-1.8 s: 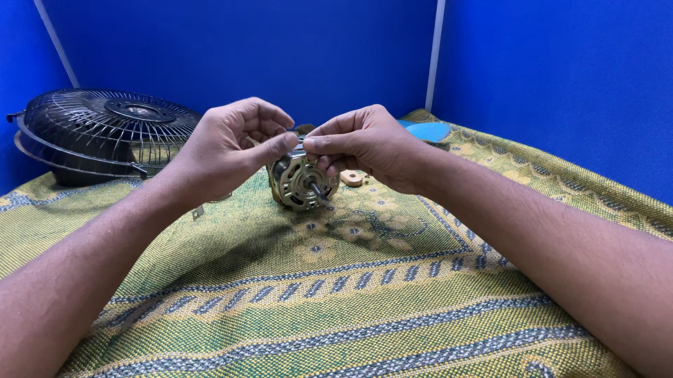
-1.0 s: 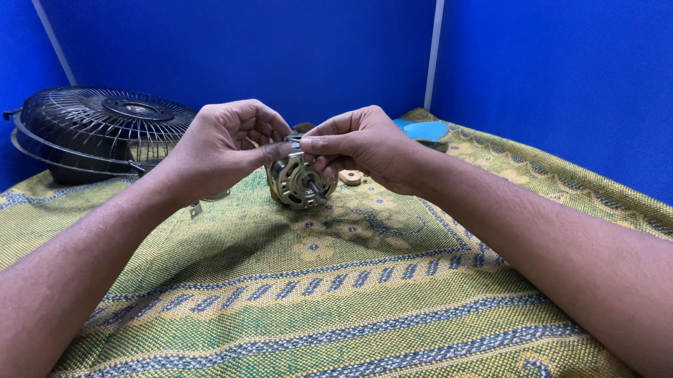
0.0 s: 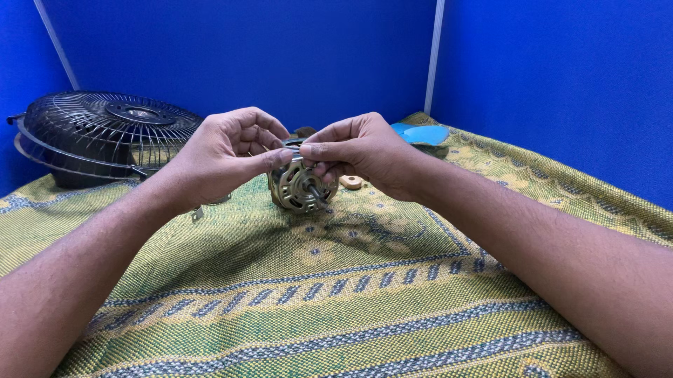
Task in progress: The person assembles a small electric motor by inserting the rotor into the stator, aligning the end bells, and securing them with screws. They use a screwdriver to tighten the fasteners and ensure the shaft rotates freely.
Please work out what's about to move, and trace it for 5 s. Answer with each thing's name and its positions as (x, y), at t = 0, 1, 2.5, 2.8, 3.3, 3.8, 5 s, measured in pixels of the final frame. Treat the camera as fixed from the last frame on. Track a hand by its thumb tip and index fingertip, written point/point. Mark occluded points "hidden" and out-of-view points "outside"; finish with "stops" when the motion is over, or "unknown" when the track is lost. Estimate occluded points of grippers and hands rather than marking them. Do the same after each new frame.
metal screw: (294, 148) (294, 147) (290, 152) (291, 156) (293, 164) (282, 162) hidden
left hand: (281, 152)/(283, 148) (282, 226)/(285, 220) (267, 163)/(263, 156) (272, 162)/(267, 161) (278, 163)/(273, 164) (270, 166)/(271, 161) (272, 167)/(271, 161)
right hand: (308, 149)/(305, 152) (308, 149)/(306, 150) (305, 154)/(301, 156) (304, 156)/(302, 157) (302, 167)/(300, 162) (289, 167)/(283, 161) (289, 162)/(288, 160)

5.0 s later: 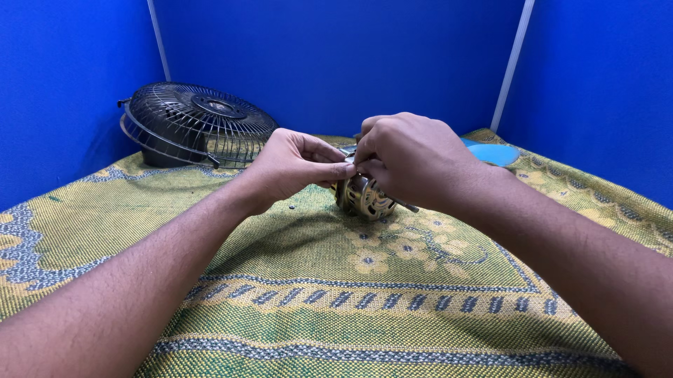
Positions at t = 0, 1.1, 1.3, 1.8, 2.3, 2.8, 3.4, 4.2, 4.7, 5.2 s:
metal electric fan motor: (365, 192) (368, 193) (368, 193) (378, 187) (386, 181) (379, 181) stops
small metal nut: (291, 206) (291, 206) (291, 206) hidden hidden hidden (301, 208) (352, 152) (359, 157) (358, 158)
left hand: (348, 171)/(346, 165) (353, 179)/(350, 167) (354, 177)/(353, 166) (368, 179)/(364, 168) (392, 177)/(372, 145) (363, 181)/(361, 142) (309, 215)/(310, 207) (351, 160)/(352, 153) (359, 164)/(359, 155) (359, 164)/(361, 155)
right hand: (366, 168)/(364, 166) (378, 165)/(378, 168) (381, 163)/(379, 163) (399, 159)/(392, 158) (413, 164)/(413, 167) (404, 161)/(395, 163) (430, 156)/(422, 160) (453, 177)/(450, 175) (399, 171)/(407, 152) (385, 169)/(390, 164)

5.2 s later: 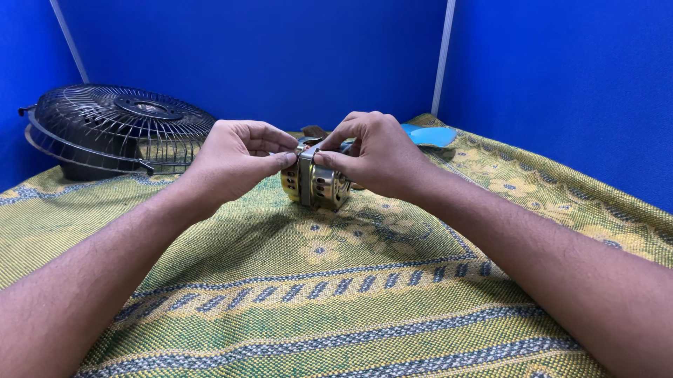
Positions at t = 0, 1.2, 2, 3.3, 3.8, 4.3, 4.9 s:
metal electric fan motor: (317, 176) (314, 175) (318, 176) (317, 170) (293, 158) (276, 159) (278, 160)
black-handled screwdriver: hidden (254, 162) (264, 80) (376, 134) (385, 128) (369, 125) (347, 146)
left hand: (292, 158)/(295, 149) (243, 177)/(238, 158) (248, 109)/(249, 127) (335, 208)/(302, 141) (305, 188)/(269, 148) (275, 162)/(237, 141) (263, 152)/(252, 152)
right hand: (318, 161)/(324, 155) (322, 154)/(326, 151) (333, 120)/(337, 110) (338, 166)/(369, 172) (370, 148)/(376, 148) (367, 145)/(367, 143) (369, 159)/(359, 137)

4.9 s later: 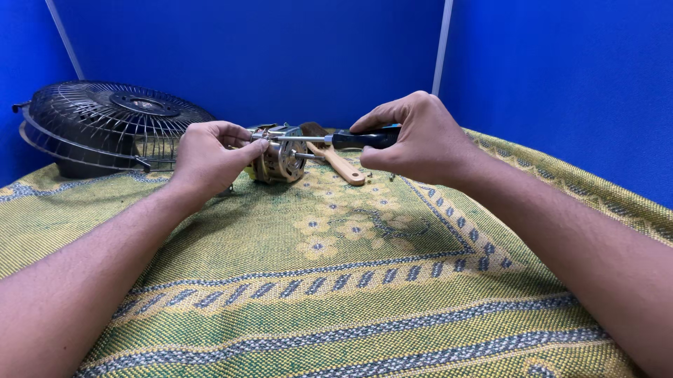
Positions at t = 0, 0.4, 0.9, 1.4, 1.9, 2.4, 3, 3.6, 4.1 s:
black-handled screwdriver: (347, 140) (344, 141) (341, 140) (341, 146) (339, 140) (335, 138) (330, 136) (325, 136) (325, 134)
left hand: (262, 147)/(250, 147) (261, 145)/(249, 146) (261, 145)/(251, 145) (261, 145)/(251, 145) (263, 146)/(249, 142) (277, 157)/(246, 134) (274, 155)/(243, 136) stops
right hand: (369, 155)/(359, 132) (368, 154)/(357, 132) (365, 155)/(354, 132) (368, 168)/(369, 149) (369, 158)/(370, 140) (367, 163)/(371, 133) (366, 160)/(368, 131) (361, 158)/(369, 134) (363, 152)/(373, 133)

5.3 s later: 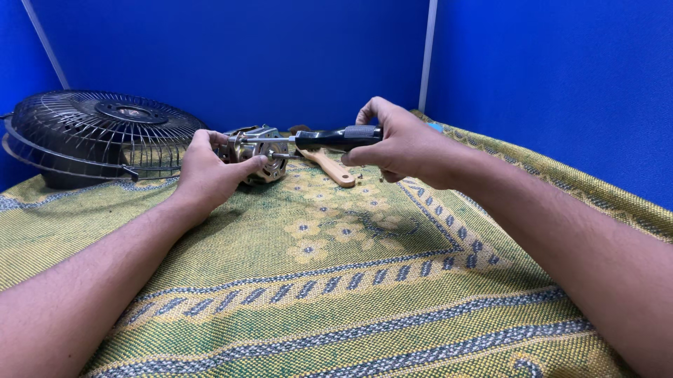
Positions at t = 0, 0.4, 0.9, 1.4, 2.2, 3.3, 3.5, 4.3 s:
right hand: (340, 159)/(353, 133) (343, 151)/(362, 145) (343, 130)/(354, 158) (350, 147)/(364, 136) (343, 125)/(355, 159) (343, 129)/(361, 161) (343, 165)/(354, 136) (337, 143)/(350, 135)

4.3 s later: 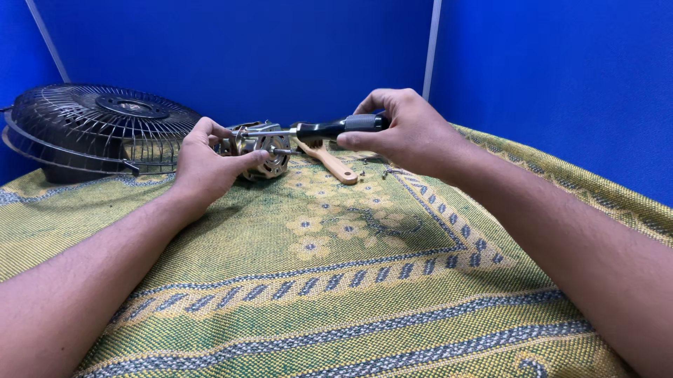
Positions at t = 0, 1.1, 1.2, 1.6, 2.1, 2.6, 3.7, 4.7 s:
black-handled screwdriver: (311, 131) (319, 140) (322, 142) (330, 143) (328, 141) (326, 142) (326, 155) (327, 144)
left hand: (261, 156)/(232, 138) (231, 151)/(234, 141) (232, 150)/(235, 142) (236, 146)/(239, 142) stops
right hand: (340, 139)/(353, 132) (359, 154)/(372, 138) (356, 153)/(374, 142) (374, 152)/(383, 140) (374, 148)/(382, 142) (370, 120)/(385, 156) (350, 150)/(354, 175) (346, 158)/(344, 139)

